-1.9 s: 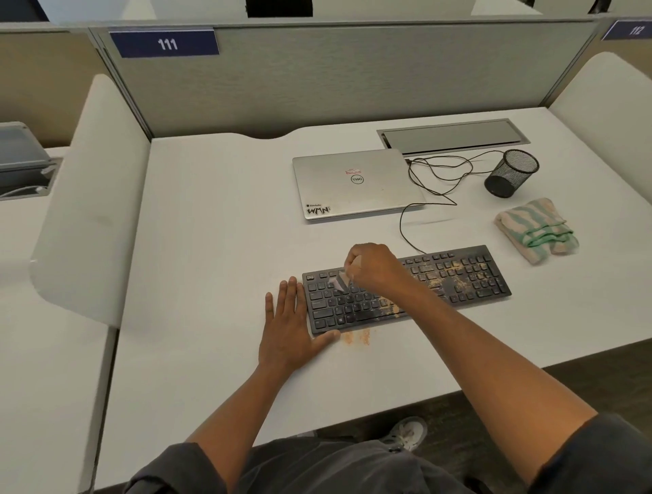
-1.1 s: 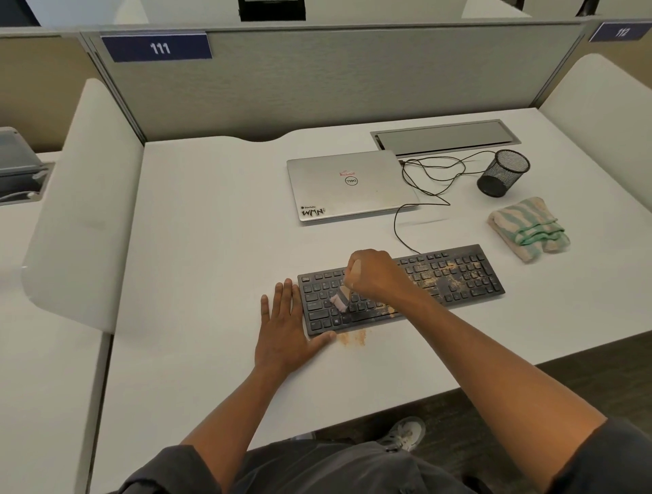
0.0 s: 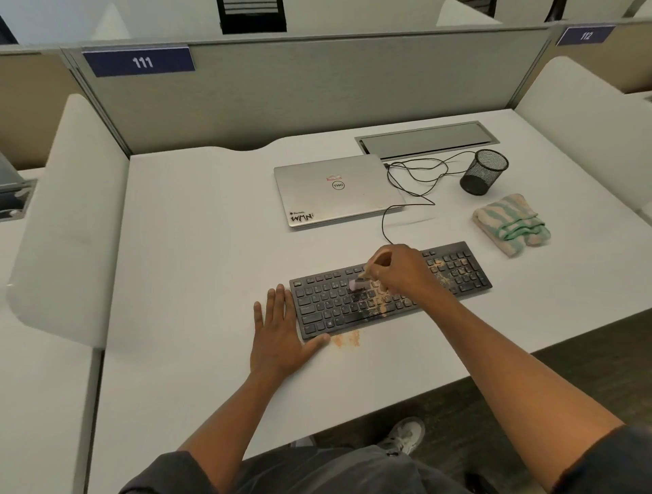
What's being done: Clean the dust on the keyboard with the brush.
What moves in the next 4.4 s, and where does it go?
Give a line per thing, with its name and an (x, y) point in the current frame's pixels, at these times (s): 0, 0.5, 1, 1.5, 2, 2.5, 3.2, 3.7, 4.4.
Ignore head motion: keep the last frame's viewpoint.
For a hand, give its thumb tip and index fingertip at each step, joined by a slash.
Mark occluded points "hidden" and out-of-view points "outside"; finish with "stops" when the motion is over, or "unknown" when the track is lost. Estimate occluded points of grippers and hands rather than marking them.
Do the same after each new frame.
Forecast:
small paintbrush with wooden handle: (365, 277) (370, 271) (370, 277) (374, 280) (373, 278) (377, 259) (376, 265) (370, 262) (374, 267)
right hand: (371, 269)/(371, 270) (376, 263)/(374, 265) (374, 270)/(373, 277) (376, 267)/(375, 273) (376, 265)/(376, 266) (381, 252)/(380, 252) (380, 252)/(379, 255) (375, 253)/(375, 253) (380, 255)/(379, 256)

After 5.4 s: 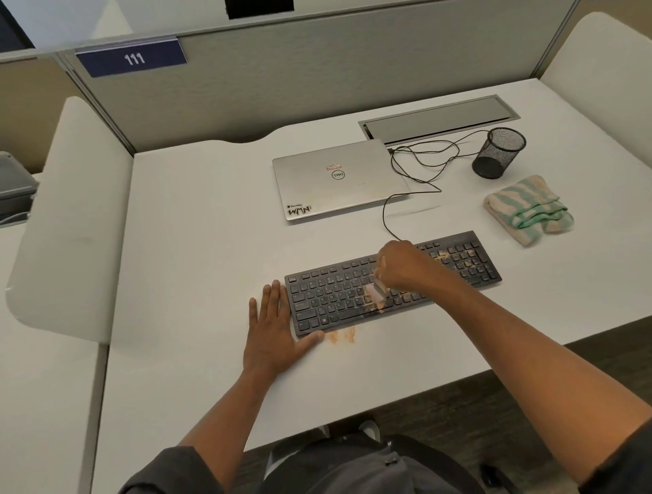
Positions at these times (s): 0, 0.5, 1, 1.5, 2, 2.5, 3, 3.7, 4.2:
small paintbrush with wooden handle: (378, 288) (375, 278) (367, 272) (364, 280) (365, 288) (377, 285) (371, 293) (370, 280) (368, 282)
right hand: (380, 270)/(383, 276) (376, 270)/(375, 271) (372, 264)/(367, 268) (368, 274)/(366, 277) (371, 281)/(372, 285) (372, 277)/(380, 282) (374, 266)/(377, 275) (370, 252)/(369, 259) (366, 255)/(368, 262)

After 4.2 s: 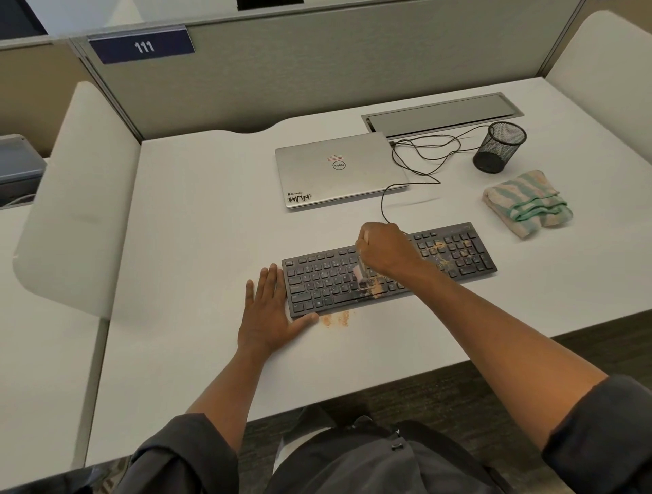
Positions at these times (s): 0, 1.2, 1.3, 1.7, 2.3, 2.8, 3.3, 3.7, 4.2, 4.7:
small paintbrush with wooden handle: (362, 265) (356, 282) (354, 277) (352, 286) (332, 292) (370, 282) (380, 284) (382, 282) (377, 270) (371, 263)
right hand: (361, 238)/(363, 246) (359, 259)/(362, 265) (354, 255)/(357, 261) (352, 266)/(355, 270) (340, 278)/(340, 283) (376, 266)/(377, 273) (386, 268)/(385, 272) (387, 265)/(390, 269) (381, 256)/(384, 259) (377, 243)/(376, 248)

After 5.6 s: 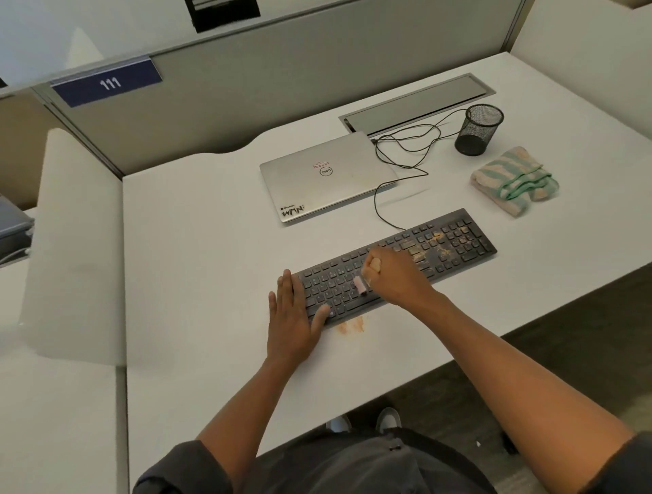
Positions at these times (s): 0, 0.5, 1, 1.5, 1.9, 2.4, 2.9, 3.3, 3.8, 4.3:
small paintbrush with wooden handle: (366, 279) (363, 274) (363, 266) (354, 253) (364, 250) (363, 248) (369, 243) (379, 238) (391, 247) (380, 243)
left hand: (326, 305)/(293, 274) (328, 277)/(310, 255) (325, 279)/(311, 258) (326, 278)/(311, 257) (326, 277)/(311, 257) stops
right hand: (367, 264)/(369, 270) (369, 263)/(368, 266) (361, 244)/(367, 255) (356, 244)/(350, 251) (366, 242)/(359, 248) (365, 237)/(361, 242) (372, 237)/(368, 238) (380, 229)/(378, 229) (387, 223)/(395, 234) (377, 222)/(381, 231)

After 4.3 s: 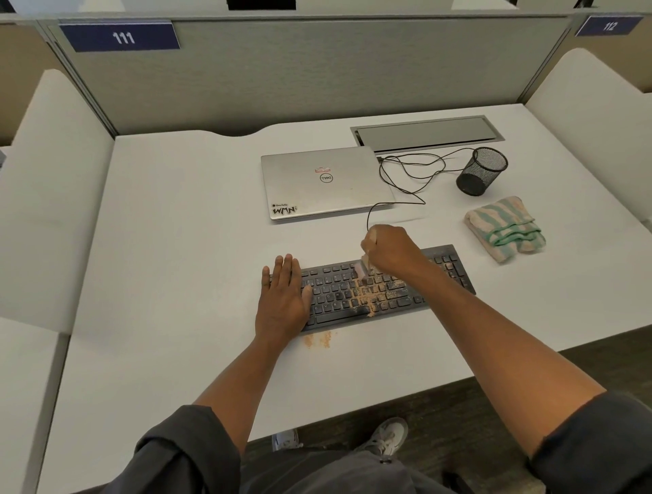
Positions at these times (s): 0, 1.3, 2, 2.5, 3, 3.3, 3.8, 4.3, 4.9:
small paintbrush with wooden handle: (365, 262) (355, 272) (355, 269) (356, 289) (357, 299) (359, 300) (366, 290) (358, 285) (365, 297)
right hand: (366, 241)/(368, 250) (357, 247)/(356, 253) (361, 252)/(358, 259) (360, 266)/(362, 277) (356, 271)/(362, 284) (358, 275)/(364, 286) (368, 275)/(363, 279) (364, 276)/(357, 279) (366, 294)/(361, 290)

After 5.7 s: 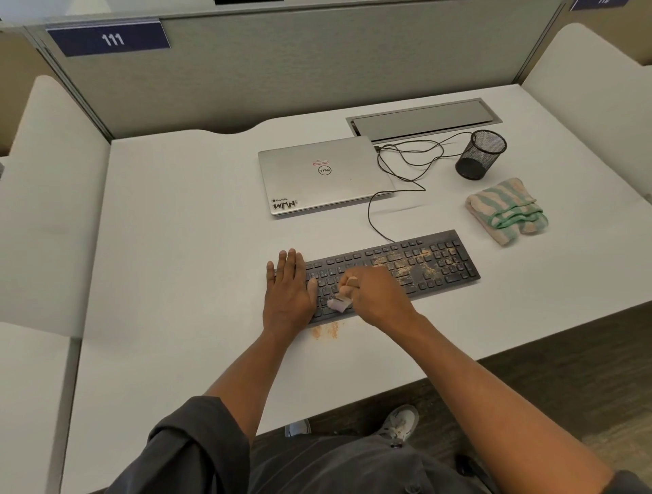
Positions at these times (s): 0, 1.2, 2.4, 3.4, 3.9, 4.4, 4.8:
small paintbrush with wooden handle: (344, 296) (380, 297) (360, 268) (391, 257) (388, 250) (378, 243) (383, 240)
right hand: (343, 295)/(346, 293) (394, 289)/(386, 292) (371, 264)/(362, 266) (394, 253)/(387, 251) (388, 241)/(383, 243) (388, 232)/(380, 235) (391, 221)/(387, 231)

